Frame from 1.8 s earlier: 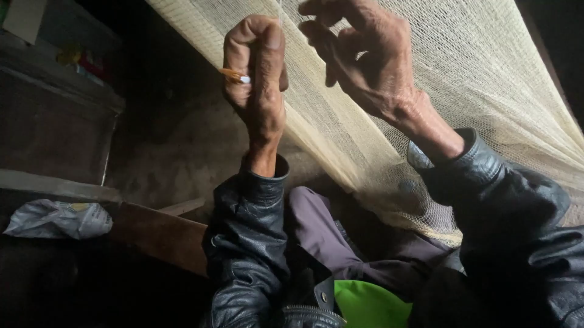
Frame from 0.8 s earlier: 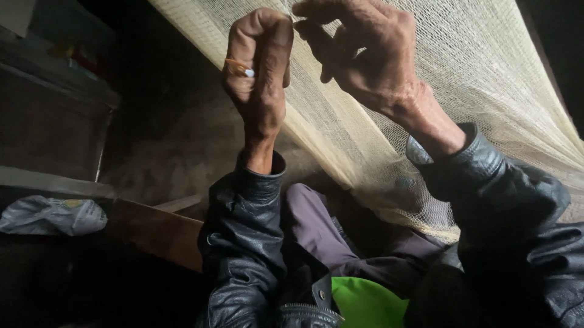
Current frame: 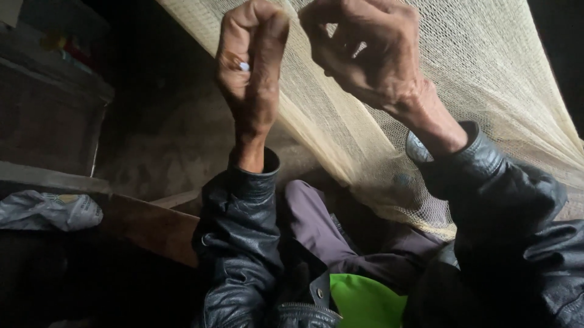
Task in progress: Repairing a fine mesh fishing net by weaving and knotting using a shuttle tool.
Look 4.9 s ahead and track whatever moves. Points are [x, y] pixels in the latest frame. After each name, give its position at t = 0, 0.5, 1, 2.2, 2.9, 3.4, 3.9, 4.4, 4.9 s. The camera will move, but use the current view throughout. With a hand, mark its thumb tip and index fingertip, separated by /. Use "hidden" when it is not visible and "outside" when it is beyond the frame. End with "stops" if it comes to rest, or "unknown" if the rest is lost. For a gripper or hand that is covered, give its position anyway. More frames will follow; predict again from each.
netting shuttle wound with white twine: [240, 65] [234, 60] [234, 62] [240, 77] [248, 97] [250, 93] [267, 93] [286, 112] [299, 156]
white mending thread: [294, 9] [292, 8] [290, 7] [292, 10] [293, 28] [293, 24] [296, 18] [299, 12] [301, 40]
left hand: [280, 25]/[281, 24] [279, 20]/[279, 17] [279, 22]/[283, 23] [288, 38]/[289, 42] [298, 59]/[280, 102] [296, 61]/[292, 61] [303, 71]/[307, 62] [274, 67]/[304, 58] [271, 126]/[311, 117]
right hand: [312, 20]/[307, 30] [302, 17]/[303, 11] [305, 21]/[331, 54] outside outside/[303, 17] outside outside/[305, 13] [368, 98]/[366, 88] [343, 54]/[344, 36]

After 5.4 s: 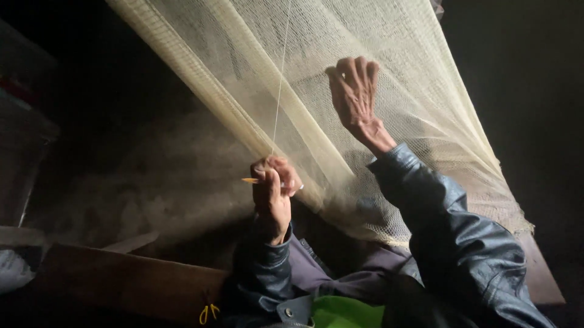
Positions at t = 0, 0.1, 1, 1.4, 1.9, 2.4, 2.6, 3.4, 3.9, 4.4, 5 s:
netting shuttle wound with white twine: [265, 182] [265, 179] [272, 196] [278, 197] [283, 197] [265, 187] [267, 188] [240, 197] [237, 213] [260, 243] [379, 240]
cream fine mesh fishing net: [347, 105] [335, 107] [334, 112] [340, 117] [344, 124] [353, 118] [353, 119] [345, 119] [323, 115] [341, 110] [352, 116]
white mending thread: [282, 77] [282, 79] [296, 95] [298, 99] [301, 108] [289, 107] [288, 108] hidden hidden hidden [337, 167]
left hand: [272, 171]/[282, 167] [270, 172]/[288, 171] [284, 195]/[301, 196] [290, 196]/[313, 200] [294, 196]/[311, 196] [275, 185]/[292, 190] [279, 186]/[295, 190] [252, 180]/[247, 179] [257, 204]/[253, 204] [284, 224]/[284, 211] [385, 240]/[393, 233]
right hand: [339, 70]/[330, 73] [332, 78]/[330, 82] [306, 61]/[335, 27] [303, 63]/[330, 38] [300, 79]/[332, 51] [293, 101]/[307, 88] [301, 95]/[303, 97] [260, 251]/[262, 243] [301, 121]/[303, 97] [303, 131]/[293, 125] [293, 138]/[313, 112]

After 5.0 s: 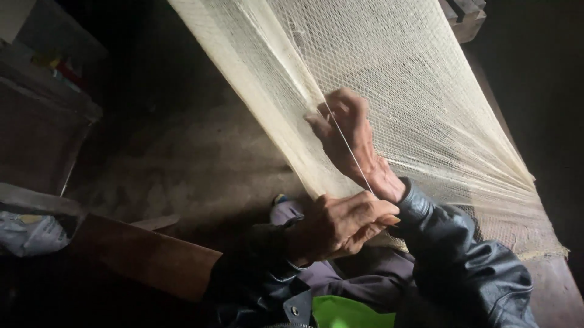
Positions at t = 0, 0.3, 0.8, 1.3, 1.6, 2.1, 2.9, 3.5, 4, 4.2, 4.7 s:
netting shuttle wound with white twine: [383, 220] [369, 214] [275, 88] [274, 65] [325, 174] [288, 90] [277, 51] [284, 46] [267, 35] [261, 29] [279, 52]
cream fine mesh fishing net: [370, 100] [379, 99] [379, 100] [385, 101] [388, 100] [386, 99] [379, 101] [381, 99] [380, 101] [379, 104] [378, 112]
white mending thread: [349, 146] [360, 150] [325, 98] [348, 91] [353, 126] [340, 101] [334, 83] [331, 84] [314, 95] [309, 95] hidden
left hand: [389, 220]/[398, 214] [363, 220]/[378, 202] [272, 102]/[267, 71] [266, 84]/[268, 67] [299, 181]/[330, 173] [266, 93]/[286, 91] [272, 59]/[275, 53] [279, 52]/[279, 46] [295, 36]/[299, 15] [295, 23]/[294, 9] [346, 72]/[340, 72]
right hand: [310, 119]/[331, 94] [350, 106]/[346, 66] [362, 91]/[344, 63] [355, 87]/[338, 63] [355, 86]/[337, 66] [347, 93]/[329, 74] [341, 98]/[327, 79] [338, 101]/[322, 86] [319, 111]/[314, 90] [314, 112]/[310, 93] [324, 118]/[318, 92]

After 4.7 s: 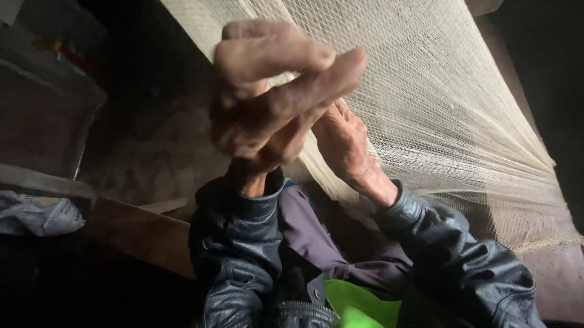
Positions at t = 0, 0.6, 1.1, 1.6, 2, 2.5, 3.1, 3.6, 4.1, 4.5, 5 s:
netting shuttle wound with white twine: [274, 38] [304, 78] [288, 57] [291, 76] [287, 89] [285, 93] [272, 117] [243, 112] [258, 68] [270, 51] [274, 56]
cream fine mesh fishing net: [388, 100] [387, 94] [396, 83] [397, 75] [397, 80] [390, 89] [354, 75] [356, 96] [367, 93] [365, 95] [368, 101]
white mending thread: hidden hidden [313, 59] [320, 60] [314, 53] [302, 58] [289, 63] [314, 25] [353, 31] [374, 60] [399, 49]
left hand: [350, 63]/[341, 69] [292, 57]/[305, 37] [242, 121]/[248, 118] [253, 176]/[254, 145] [252, 227]/[239, 180] [295, 192]/[290, 192] [220, 181]/[254, 172] [299, 75]/[291, 61] [295, 50]/[310, 29] [302, 37]/[315, 27] [309, 41]/[331, 28]
right hand: [329, 107]/[323, 78] [313, 101]/[311, 71] [321, 79]/[318, 61] [338, 79]/[334, 57] [327, 92]/[323, 69] [335, 78]/[329, 79] [317, 73]/[314, 60] [373, 52]/[360, 44] [371, 60]/[378, 45] [385, 70]/[371, 60] [415, 66]/[386, 69]

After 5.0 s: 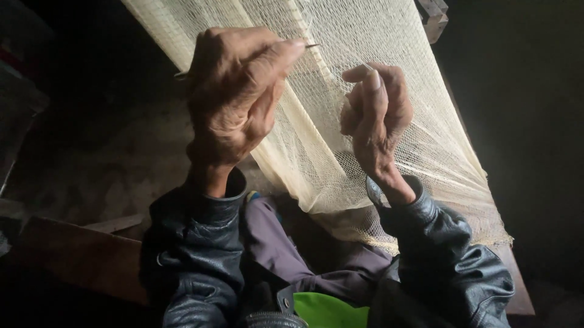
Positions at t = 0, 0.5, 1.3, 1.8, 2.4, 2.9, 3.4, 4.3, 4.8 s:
netting shuttle wound with white twine: [248, 60] [248, 61] [295, 50] [275, 60] [320, 123] [289, 129] [303, 152] [253, 96] [250, 91]
cream fine mesh fishing net: [336, 109] [337, 107] [345, 106] [348, 100] [363, 89] [354, 98] [351, 104] [343, 109] [345, 110]
white mending thread: [363, 62] [351, 76] [348, 81] [333, 76] [311, 85] [269, 76] [280, 90] [260, 69] [258, 70]
left hand: [282, 49]/[304, 37] [291, 49]/[302, 36] [282, 62]/[288, 42] [265, 76]/[263, 69] [307, 132]/[318, 125] [281, 139]/[289, 119] [309, 150]/[316, 135] [251, 104]/[242, 92] [249, 104]/[233, 88]
right hand: [376, 79]/[351, 81] [364, 91]/[351, 86] [357, 99]/[340, 97] [349, 99]/[329, 102] [332, 99]/[325, 85] [295, 110]/[284, 87] [282, 120]/[279, 83] [275, 122]/[274, 94] [273, 124]/[274, 97]

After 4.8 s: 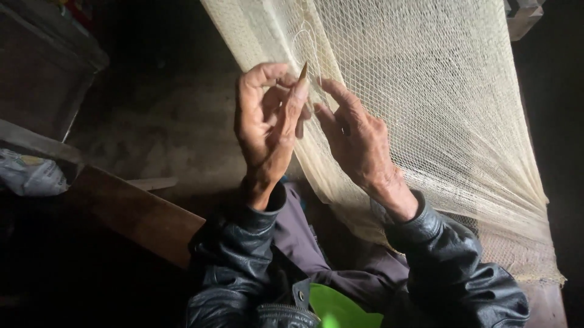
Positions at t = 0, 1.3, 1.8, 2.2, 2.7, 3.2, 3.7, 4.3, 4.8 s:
netting shuttle wound with white twine: [303, 77] [295, 63] [287, 73] [276, 96] [255, 86] [238, 91] [218, 146] hidden hidden
cream fine mesh fishing net: [401, 109] [402, 111] [401, 113] [403, 115] [402, 118] [403, 119] [406, 121] stops
white mending thread: [315, 55] [311, 56] [309, 58] [304, 47] [277, 56] [279, 49] [274, 71] [293, 41] [291, 42]
left hand: [300, 92]/[287, 72] [280, 69]/[287, 44] [294, 66]/[290, 51] [277, 58]/[272, 49] [243, 89]/[237, 90] [202, 137]/[204, 126] [204, 244]/[174, 201] [274, 94]/[261, 78] [278, 99]/[277, 104]
right hand: [319, 114]/[326, 85] [315, 114]/[322, 87] [314, 113]/[319, 88] [311, 117]/[319, 90] stops

